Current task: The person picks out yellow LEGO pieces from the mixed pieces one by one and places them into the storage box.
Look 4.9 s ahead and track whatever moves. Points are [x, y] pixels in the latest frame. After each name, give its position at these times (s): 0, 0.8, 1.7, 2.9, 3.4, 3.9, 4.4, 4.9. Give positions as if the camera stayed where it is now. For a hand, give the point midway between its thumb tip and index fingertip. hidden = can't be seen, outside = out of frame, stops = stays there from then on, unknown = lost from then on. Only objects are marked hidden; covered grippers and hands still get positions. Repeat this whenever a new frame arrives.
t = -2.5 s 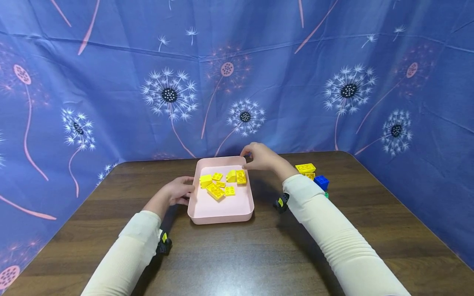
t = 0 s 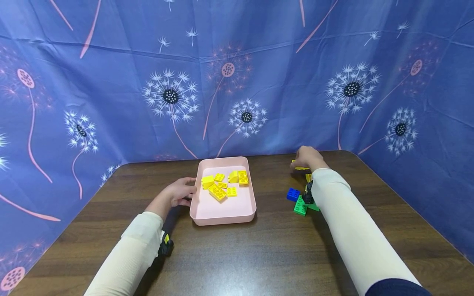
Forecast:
long yellow LEGO brick: [301, 167] [288, 161] [254, 160] [231, 157] [230, 170] [230, 171] [233, 167] [233, 167]
right hand: [300, 165] [290, 165] [256, 164] [231, 160] [232, 166] [233, 165] [235, 164] [254, 167]

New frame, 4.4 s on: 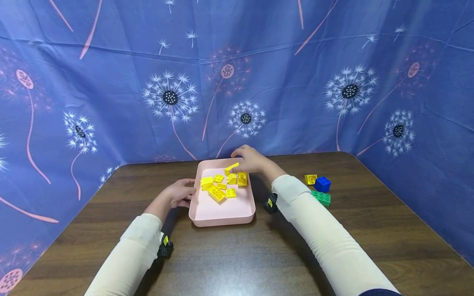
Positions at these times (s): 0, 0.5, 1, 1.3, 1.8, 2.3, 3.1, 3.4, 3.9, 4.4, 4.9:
small square yellow LEGO brick: [310, 179] [310, 179] [310, 179] [310, 179] [310, 179] [309, 179] [308, 176] [308, 173] [303, 168] [286, 170] [264, 175]
right hand: [235, 165] [253, 168] [271, 167] [280, 170] [297, 174] [309, 184] [312, 180] [311, 178] [305, 174] [288, 176] [266, 180]

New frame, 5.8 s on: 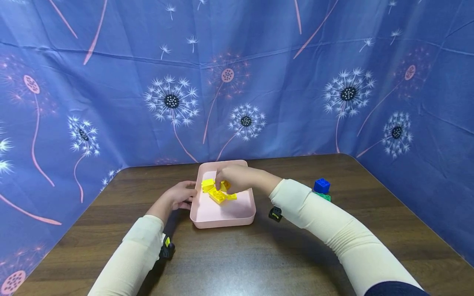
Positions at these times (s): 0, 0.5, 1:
small square yellow LEGO brick: [224, 186] [209, 188] [206, 202]
right hand: [226, 191] [211, 193] [207, 203]

